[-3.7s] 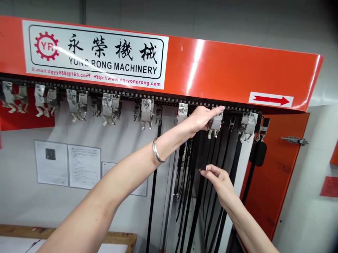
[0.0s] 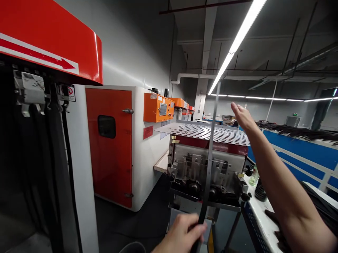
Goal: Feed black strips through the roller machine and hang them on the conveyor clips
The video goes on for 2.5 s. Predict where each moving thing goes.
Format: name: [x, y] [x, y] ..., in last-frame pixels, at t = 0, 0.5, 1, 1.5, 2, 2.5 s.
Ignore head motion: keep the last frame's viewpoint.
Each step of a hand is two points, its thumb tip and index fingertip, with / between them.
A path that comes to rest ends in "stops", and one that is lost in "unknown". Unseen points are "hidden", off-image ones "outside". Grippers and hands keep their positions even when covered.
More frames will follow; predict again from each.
black strip: hidden [211, 154] [220, 114] [213, 125] [214, 131] [209, 150]

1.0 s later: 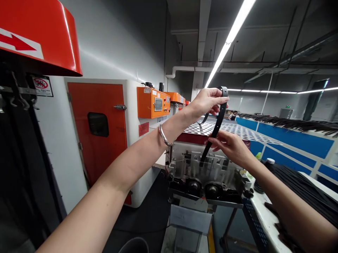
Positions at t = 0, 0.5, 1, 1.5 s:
black strip: [223, 105] [214, 119] [215, 125] [209, 146]
left hand: [231, 99]/[227, 102] [219, 119]/[216, 120] [219, 127]/[215, 130] [207, 154]/[205, 153]
right hand: [210, 140]/[210, 141] [204, 149]/[204, 152] [210, 157]/[215, 160] [214, 221]/[220, 230]

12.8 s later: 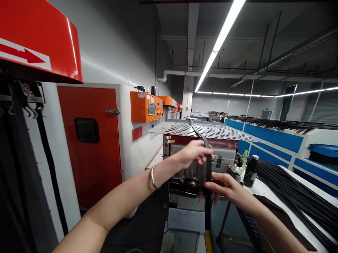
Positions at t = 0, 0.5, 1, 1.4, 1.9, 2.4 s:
black strip: [209, 158] [212, 111] [204, 125] [206, 127] [205, 147] [204, 146]
left hand: [215, 152]/[213, 150] [219, 108]/[214, 110] [208, 126]/[205, 128] [211, 128]/[206, 131] [208, 146]/[203, 149] [192, 232]/[195, 234]
right hand: [205, 183]/[202, 186] [203, 144]/[204, 147] [198, 149]/[202, 152] [204, 151]/[207, 154] [215, 198]/[221, 207] [201, 206]/[200, 204]

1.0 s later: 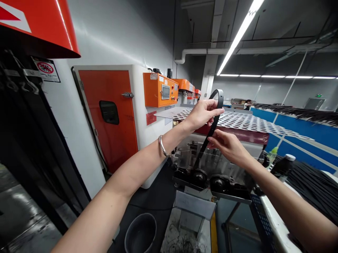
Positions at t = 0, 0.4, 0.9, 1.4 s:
black strip: [219, 109] [222, 112] [218, 138] [218, 136]
left hand: [225, 111]/[220, 114] [229, 114]/[220, 118] [221, 137]/[215, 140] [190, 225]/[195, 227]
right hand: [208, 140]/[213, 144] [215, 142]/[219, 147] [223, 200]/[229, 210] [206, 198]/[206, 196]

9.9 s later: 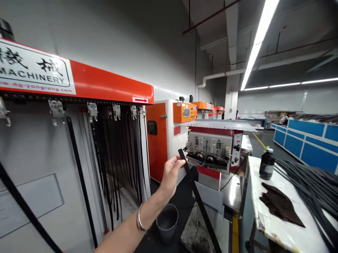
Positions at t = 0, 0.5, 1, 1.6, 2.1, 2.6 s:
black strip: [201, 204] [215, 212] [187, 192] [187, 202] stops
left hand: [185, 160]/[186, 161] [218, 174]/[216, 177] [191, 163]/[191, 166] [194, 183]/[193, 184] [200, 194]/[199, 195] [199, 194]/[198, 194]

